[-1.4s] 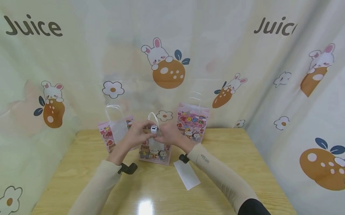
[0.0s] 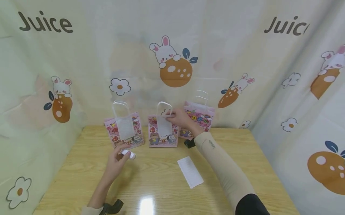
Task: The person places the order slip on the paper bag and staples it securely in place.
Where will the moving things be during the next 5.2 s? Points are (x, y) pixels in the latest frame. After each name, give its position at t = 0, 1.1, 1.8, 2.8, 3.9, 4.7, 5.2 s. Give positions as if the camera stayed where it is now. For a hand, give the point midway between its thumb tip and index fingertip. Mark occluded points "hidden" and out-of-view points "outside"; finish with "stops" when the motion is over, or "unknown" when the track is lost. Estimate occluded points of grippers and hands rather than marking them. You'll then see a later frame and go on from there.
small white stapler: (129, 154) (128, 162) (127, 162) (124, 164) stops
left hand: (137, 149) (139, 160) (138, 160) (136, 161) (134, 160) (149, 168) (158, 173)
right hand: (172, 119) (171, 119) (179, 115) (196, 138) (207, 167) (198, 156) (196, 157)

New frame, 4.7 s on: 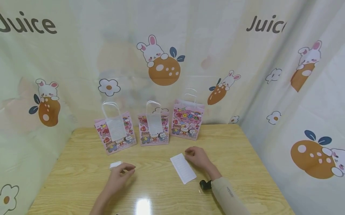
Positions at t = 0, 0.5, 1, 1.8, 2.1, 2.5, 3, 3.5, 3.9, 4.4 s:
white order slip: (183, 168) (183, 168) (182, 168) (179, 164) (177, 162) (179, 152) (184, 137) (185, 129) (185, 124) (186, 121)
left hand: (142, 167) (151, 171) (156, 172) (161, 168) (162, 168) (164, 168) (173, 168) stops
right hand: (190, 153) (188, 154) (187, 154) (190, 153) (190, 152) (192, 142) (195, 130) (195, 122) (196, 118) (197, 113)

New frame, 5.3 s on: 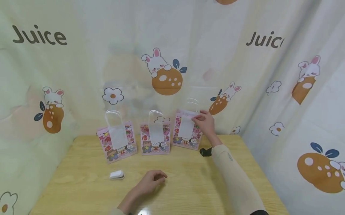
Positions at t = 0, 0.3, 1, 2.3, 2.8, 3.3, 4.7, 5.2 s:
small white stapler: (116, 175) (116, 175) (116, 175) (117, 173) (117, 173) (117, 172) (134, 150) (152, 144)
pink cartoon paper bag: (188, 130) (187, 130) (188, 131) (189, 156) (172, 162) (160, 162) (155, 161) (155, 161)
white order slip: (187, 127) (186, 127) (186, 127) (187, 152) (171, 158) (160, 158) (153, 157) (153, 157)
left hand: (172, 175) (172, 177) (164, 176) (126, 169) (127, 169) (128, 168) (144, 147) (161, 141)
right hand: (199, 118) (197, 117) (199, 119) (199, 142) (182, 148) (171, 147) (165, 145) (166, 146)

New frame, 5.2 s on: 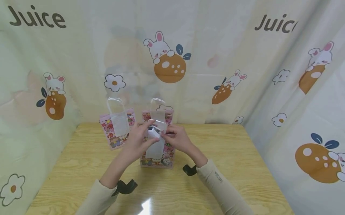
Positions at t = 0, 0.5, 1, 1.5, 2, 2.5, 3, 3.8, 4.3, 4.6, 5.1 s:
small white stapler: (154, 133) (156, 134) (156, 133) (156, 137) (155, 136) (155, 136) (154, 136) (128, 142) (123, 151) (122, 154) (119, 158)
pink cartoon paper bag: (157, 150) (158, 151) (157, 152) (157, 153) (156, 153) (156, 152) (155, 152) (172, 144) (187, 137) (192, 133) (191, 128)
white order slip: (155, 146) (155, 147) (154, 148) (154, 148) (154, 149) (153, 148) (152, 148) (171, 139) (185, 132) (190, 127) (189, 123)
left hand: (163, 130) (166, 133) (166, 132) (165, 138) (165, 138) (164, 138) (162, 137) (136, 139) (135, 149) (135, 153) (130, 157)
right hand: (168, 135) (168, 135) (168, 136) (166, 138) (164, 141) (163, 141) (162, 141) (182, 132) (197, 125) (201, 121) (201, 116)

